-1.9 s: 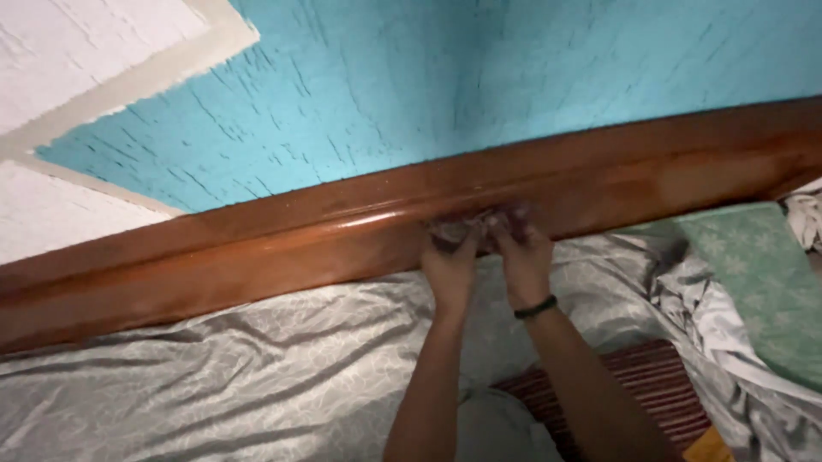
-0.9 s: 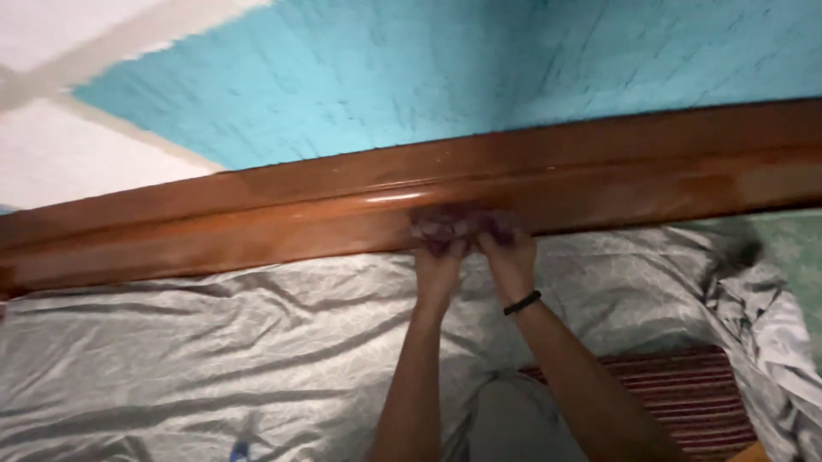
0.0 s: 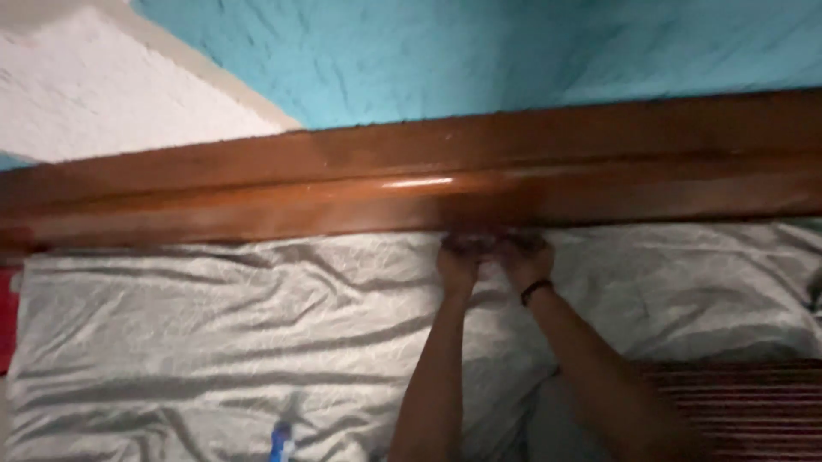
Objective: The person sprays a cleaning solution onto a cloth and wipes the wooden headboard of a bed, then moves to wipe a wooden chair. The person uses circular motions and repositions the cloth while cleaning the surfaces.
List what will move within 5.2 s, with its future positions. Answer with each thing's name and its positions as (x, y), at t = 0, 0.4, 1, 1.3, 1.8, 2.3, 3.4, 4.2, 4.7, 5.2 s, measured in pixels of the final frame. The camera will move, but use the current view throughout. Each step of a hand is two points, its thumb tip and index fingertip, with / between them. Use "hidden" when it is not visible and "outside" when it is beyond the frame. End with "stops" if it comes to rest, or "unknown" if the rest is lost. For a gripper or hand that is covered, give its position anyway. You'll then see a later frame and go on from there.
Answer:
purple patterned cloth: (488, 244) (471, 239) (411, 201) (406, 228) (391, 225) (346, 211) (348, 219) (452, 118) (636, 75) (444, 90)
left hand: (480, 244)/(478, 241) (457, 242)/(448, 235) (387, 210)/(380, 198) (392, 229)/(390, 230) (376, 230)/(376, 227) (331, 227)/(328, 227) (323, 230)/(323, 228) (454, 171)/(427, 144) (650, 136)/(656, 85) (456, 147)/(458, 115)
right hand: (501, 239)/(503, 233) (487, 240)/(491, 239) (417, 206)/(433, 209) (418, 225)/(425, 229) (394, 224)/(404, 219) (361, 219)/(372, 217) (363, 226)/(371, 226) (493, 178)/(505, 174) (659, 149)/(700, 86) (478, 144)/(452, 113)

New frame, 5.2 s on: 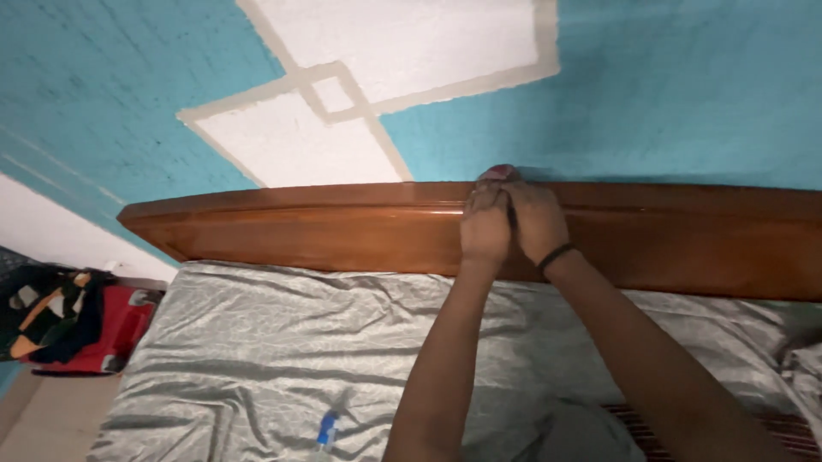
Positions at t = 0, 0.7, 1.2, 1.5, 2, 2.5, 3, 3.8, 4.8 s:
purple patterned cloth: (498, 178) (382, 172) (362, 173) (355, 176) (415, 182) (512, 191) (602, 190) (644, 195) (440, 200)
left hand: (502, 207)/(504, 193) (377, 192)/(382, 180) (357, 190)/(362, 181) (359, 195)/(362, 183) (422, 205)/(423, 194) (522, 218)/(523, 207) (621, 220)/(619, 203) (652, 231)/(651, 212) (442, 228)/(447, 214)
right hand: (514, 203)/(502, 188) (387, 194)/(380, 180) (365, 194)/(361, 189) (364, 201)/(360, 195) (424, 210)/(419, 201) (528, 222)/(524, 211) (610, 224)/(610, 213) (650, 233)/(652, 224) (454, 234)/(446, 219)

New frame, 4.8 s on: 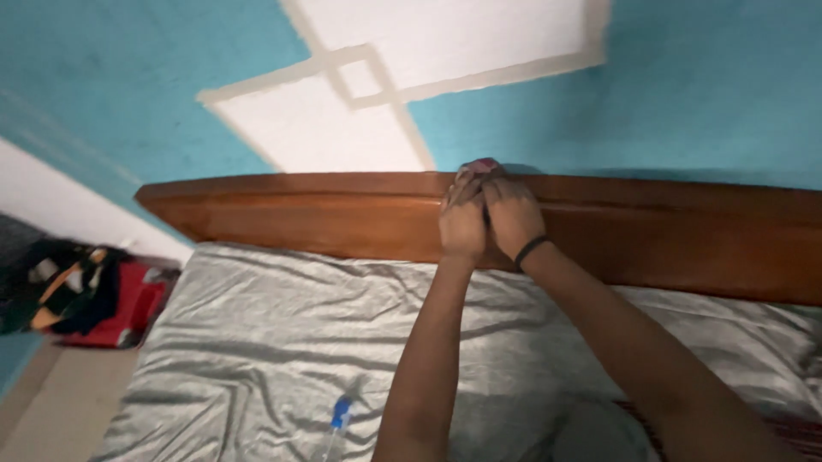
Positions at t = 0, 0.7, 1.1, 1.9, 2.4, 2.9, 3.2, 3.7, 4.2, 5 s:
purple patterned cloth: (480, 171) (378, 182) (336, 192) (304, 192) (290, 213) (272, 245) (258, 269) (213, 223) (211, 192) (110, 187)
clear spray bottle with blue nozzle: (335, 438) hidden hidden hidden (350, 399) (343, 407) (308, 353) (229, 289) (217, 263) (120, 247)
left hand: (481, 199)/(487, 185) (383, 206)/(384, 189) (333, 206)/(337, 193) (301, 199)/(306, 189) (303, 345)/(297, 348) (323, 384)/(307, 376) (289, 315)/(265, 313) (191, 242)/(174, 248) (188, 213)/(172, 206) (76, 200)/(67, 186)
right hand: (493, 205)/(486, 190) (389, 209)/(386, 202) (343, 214)/(341, 207) (319, 212)/(317, 205) (295, 220)/(289, 198) (279, 247)/(270, 237) (266, 280)/(256, 262) (212, 232)/(219, 216) (205, 207)/(203, 200) (106, 195)/(108, 198)

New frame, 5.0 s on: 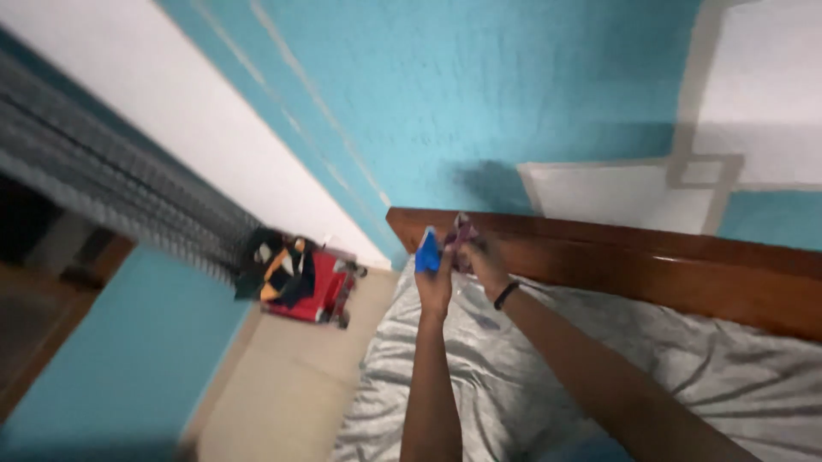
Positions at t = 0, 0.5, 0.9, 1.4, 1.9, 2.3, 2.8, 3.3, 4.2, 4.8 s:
purple patterned cloth: (461, 239) (466, 226) (457, 204) (443, 204) (444, 217) (484, 238) (514, 253) (530, 263) (533, 310) (538, 311)
clear spray bottle with blue nozzle: (462, 293) (456, 288) (457, 265) (436, 258) (420, 255) (450, 270) (487, 289) (496, 297) (487, 358) (495, 357)
left hand: (447, 252)/(431, 235) (455, 237)/(443, 223) (450, 218)/(438, 207) (432, 213)/(424, 206) (427, 216)/(425, 200) (467, 233)/(467, 214) (498, 246)/(497, 226) (513, 261)/(512, 240) (506, 321)/(498, 311) (515, 316)/(506, 306)
right hand: (460, 247)/(455, 247) (466, 228)/(461, 215) (452, 207)/(448, 199) (441, 206)/(435, 200) (447, 214)/(452, 201) (484, 237)/(490, 225) (515, 250)/(522, 237) (528, 266)/(533, 257) (528, 319)/(530, 309) (531, 319)/(530, 306)

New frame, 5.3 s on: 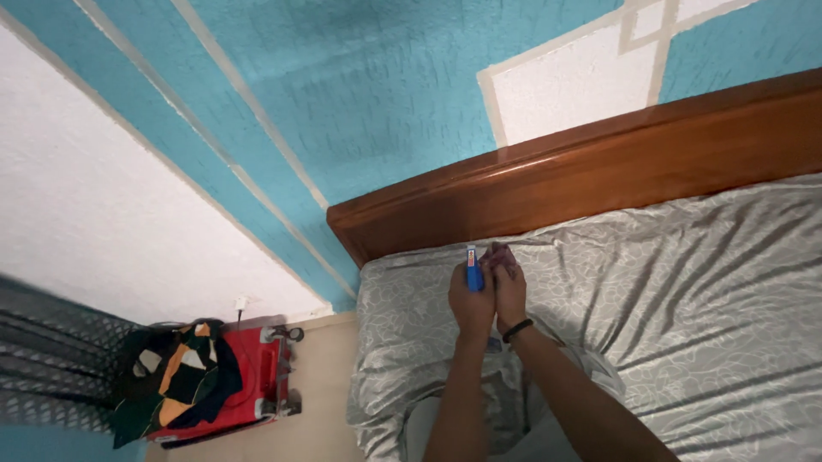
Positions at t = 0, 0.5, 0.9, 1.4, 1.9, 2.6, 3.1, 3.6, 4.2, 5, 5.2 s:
purple patterned cloth: (498, 258) (465, 269) (445, 271) (420, 280) (399, 291) (380, 307) (411, 309) (452, 289) (509, 276) (528, 282) (509, 286)
clear spray bottle with blue nozzle: (485, 321) (456, 327) (434, 334) (414, 343) (393, 357) (381, 373) (411, 374) (447, 359) (501, 348) (516, 361) (498, 367)
left hand: (486, 265)/(477, 267) (453, 276)/(444, 277) (429, 279)/(420, 279) (406, 292)/(398, 293) (381, 305)/(374, 306) (366, 317)/(367, 330) (396, 318)/(395, 328) (436, 300)/(431, 307) (501, 286)/(494, 296) (521, 296)/(508, 304) (497, 301)/(490, 314)
right hand: (496, 264)/(491, 255) (467, 277)/(462, 265) (444, 276)/(439, 270) (420, 287)/(418, 273) (401, 299)/(399, 291) (380, 315)/(373, 302) (412, 312)/(404, 305) (451, 295)/(449, 292) (509, 283)/(508, 280) (526, 288)/(524, 282) (504, 294)/(502, 290)

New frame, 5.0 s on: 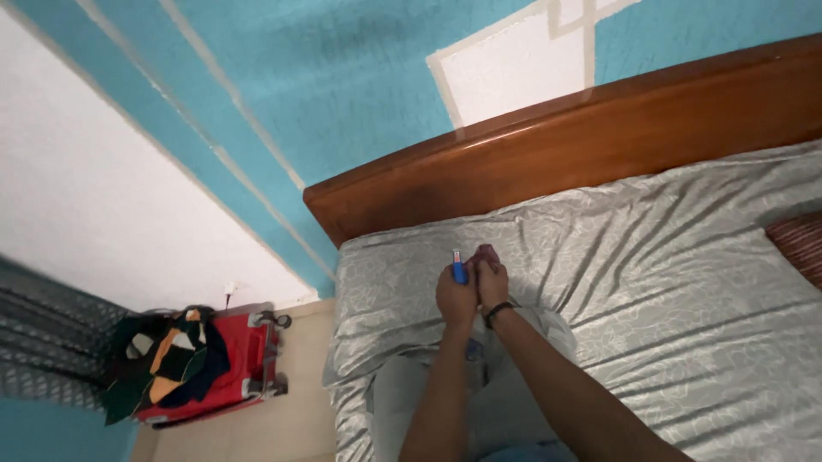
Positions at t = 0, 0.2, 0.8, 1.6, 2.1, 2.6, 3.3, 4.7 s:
purple patterned cloth: (484, 258) (467, 262) (381, 264) (348, 265) (425, 244) (492, 223) (536, 211) (488, 207)
clear spray bottle with blue nozzle: (469, 321) (452, 329) (363, 344) (330, 337) (406, 310) (476, 288) (526, 273) (645, 335)
left hand: (472, 264)/(463, 273) (452, 270)/(447, 283) (365, 281)/(362, 291) (334, 280)/(331, 287) (410, 259)/(405, 262) (480, 235)/(475, 244) (522, 222)/(516, 230) (475, 223)/(470, 214)
right hand: (482, 262)/(482, 259) (463, 268)/(463, 267) (380, 272)/(377, 262) (344, 272)/(350, 268) (424, 253)/(420, 248) (488, 231)/(485, 227) (532, 215)/(533, 208) (516, 203)/(500, 193)

